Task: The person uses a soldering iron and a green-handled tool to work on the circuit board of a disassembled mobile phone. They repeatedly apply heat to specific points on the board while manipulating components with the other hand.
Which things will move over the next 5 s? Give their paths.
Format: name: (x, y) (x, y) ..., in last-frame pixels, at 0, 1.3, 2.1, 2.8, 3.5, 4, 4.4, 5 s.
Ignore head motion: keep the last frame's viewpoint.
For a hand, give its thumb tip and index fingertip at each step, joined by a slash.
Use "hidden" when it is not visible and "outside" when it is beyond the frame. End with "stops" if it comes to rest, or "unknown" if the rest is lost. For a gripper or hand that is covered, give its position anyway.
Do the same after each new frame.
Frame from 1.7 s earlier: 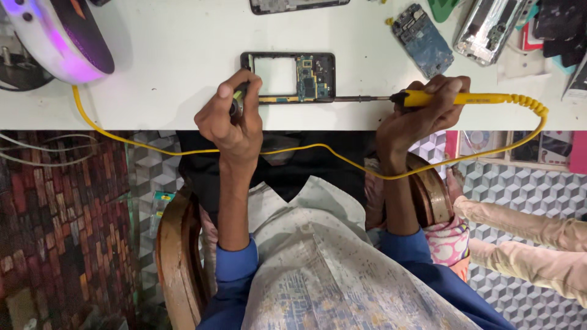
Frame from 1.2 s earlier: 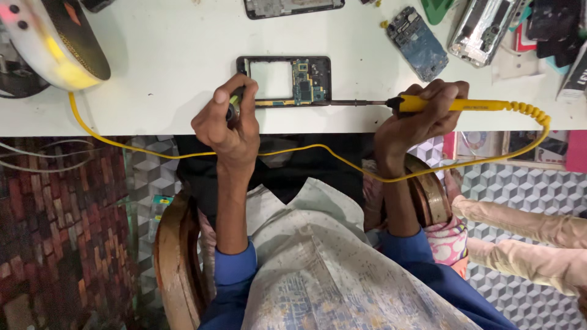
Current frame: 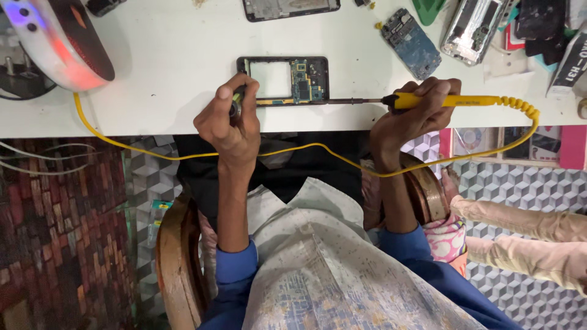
yellow soldering iron: (415, 101) (426, 104) (433, 99) (410, 93) (412, 100) (419, 93) (425, 88) (415, 89)
green and black screwdriver: (237, 98) (243, 103) (237, 111) (237, 111) (237, 117) (227, 131) (231, 117) (239, 122)
left hand: (254, 79)/(225, 86) (256, 87)/(231, 101) (254, 93)/(228, 101) (253, 92)/(227, 102) (253, 99)/(229, 113) (238, 115)/(216, 131) (247, 101)/(223, 111) (256, 104)/(228, 114)
right hand: (446, 86)/(430, 91) (464, 88)/(441, 95) (468, 94)/(441, 94) (432, 87)/(416, 88) (431, 95)/(413, 92) (433, 103)/(418, 98) (450, 84)/(426, 85) (441, 78)/(418, 88)

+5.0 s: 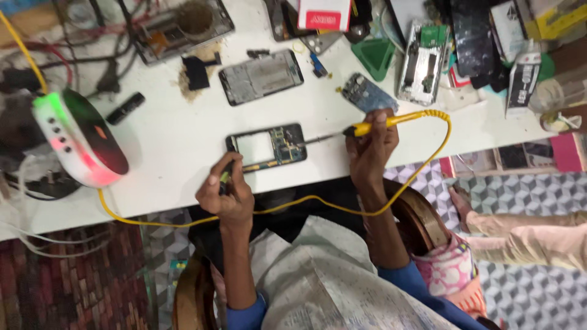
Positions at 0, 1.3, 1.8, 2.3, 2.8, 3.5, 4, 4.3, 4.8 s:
yellow soldering iron: (370, 126) (366, 125) (362, 126) (364, 129) (363, 132) (363, 131) (355, 137) (342, 133) (343, 143)
right hand: (387, 116)/(373, 125) (383, 110)/(369, 119) (378, 114)/(363, 123) (379, 116)/(369, 124) (381, 121)/(368, 129) (380, 119)/(367, 128) (365, 123)/(352, 128) (340, 121)/(338, 129) (329, 127)/(332, 138)

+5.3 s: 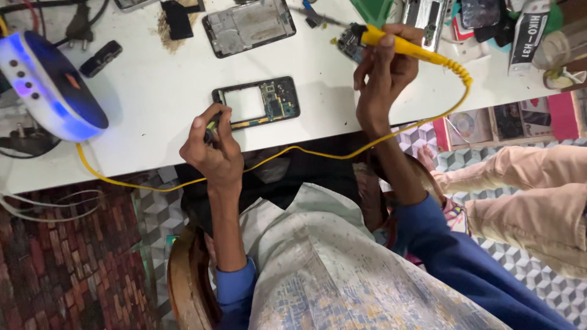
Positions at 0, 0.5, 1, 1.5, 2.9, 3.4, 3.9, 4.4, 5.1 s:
yellow soldering iron: (385, 40) (330, 1) outside outside (371, 46) (398, 85) (376, 90) (372, 96) (374, 99)
left hand: (225, 112)/(198, 118) (223, 112)/(194, 113) (219, 111)/(187, 108) (222, 113)/(190, 113) (220, 115)/(188, 117) (224, 112)/(195, 117) (230, 113)/(202, 119) (227, 115)/(197, 122) (228, 113)/(194, 121)
right hand: (391, 41)/(386, 36) (315, 10)/outside outside outside (384, 39)/(370, 37) (426, 76)/(399, 75) (398, 74)/(384, 84) (396, 82)/(378, 89) (400, 86)/(385, 94)

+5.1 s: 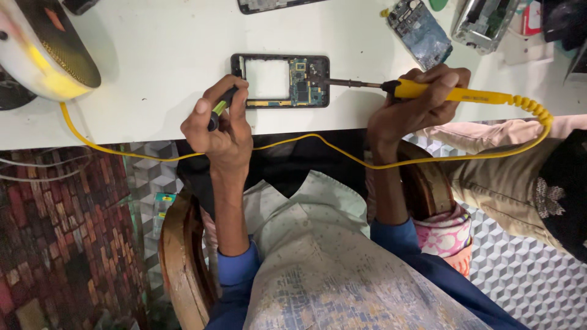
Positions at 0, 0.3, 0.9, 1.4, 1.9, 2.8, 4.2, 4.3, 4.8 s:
yellow soldering iron: (416, 91) (414, 93) (415, 90) (410, 87) (410, 89) (407, 88) stops
green and black screwdriver: (220, 107) (221, 109) (217, 106) (215, 107) (216, 108) (217, 110) (209, 107) (211, 108) (204, 105)
left hand: (242, 88)/(202, 99) (242, 87)/(204, 98) (237, 87)/(203, 99) (235, 90)/(203, 100) (237, 92)/(205, 104) (240, 89)/(204, 101) (229, 90)/(197, 99) (230, 93)/(199, 103) (225, 92)/(192, 103)
right hand: (455, 79)/(429, 85) (455, 79)/(431, 87) (452, 77)/(426, 85) (448, 71)/(420, 80) (448, 72)/(422, 84) (446, 72)/(419, 84) (433, 78)/(414, 84) (433, 83)/(415, 88) (439, 74)/(416, 82)

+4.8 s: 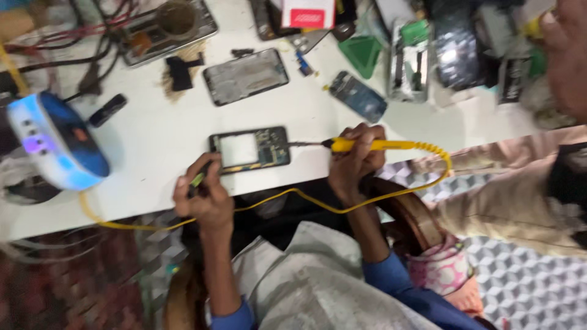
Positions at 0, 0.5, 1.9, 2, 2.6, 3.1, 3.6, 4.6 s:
yellow soldering iron: (350, 145) (352, 145) (368, 124) (363, 121) (352, 134) (347, 134) (346, 130) (355, 134)
green and black screwdriver: (198, 179) (205, 177) (214, 182) (211, 180) stops
left hand: (214, 166)/(188, 179) (219, 163)/(192, 176) (225, 167)/(197, 178) (225, 166)/(198, 178) (225, 166)/(201, 179) (226, 165)/(201, 179) (225, 165)/(197, 179) (225, 167)/(196, 183)
right hand: (371, 132)/(358, 138) (372, 131)/(360, 137) (387, 114)/(373, 119) (385, 112)/(371, 115) (369, 125)/(357, 124) (361, 129)/(352, 125) (361, 125)/(353, 121) (379, 131)/(367, 123)

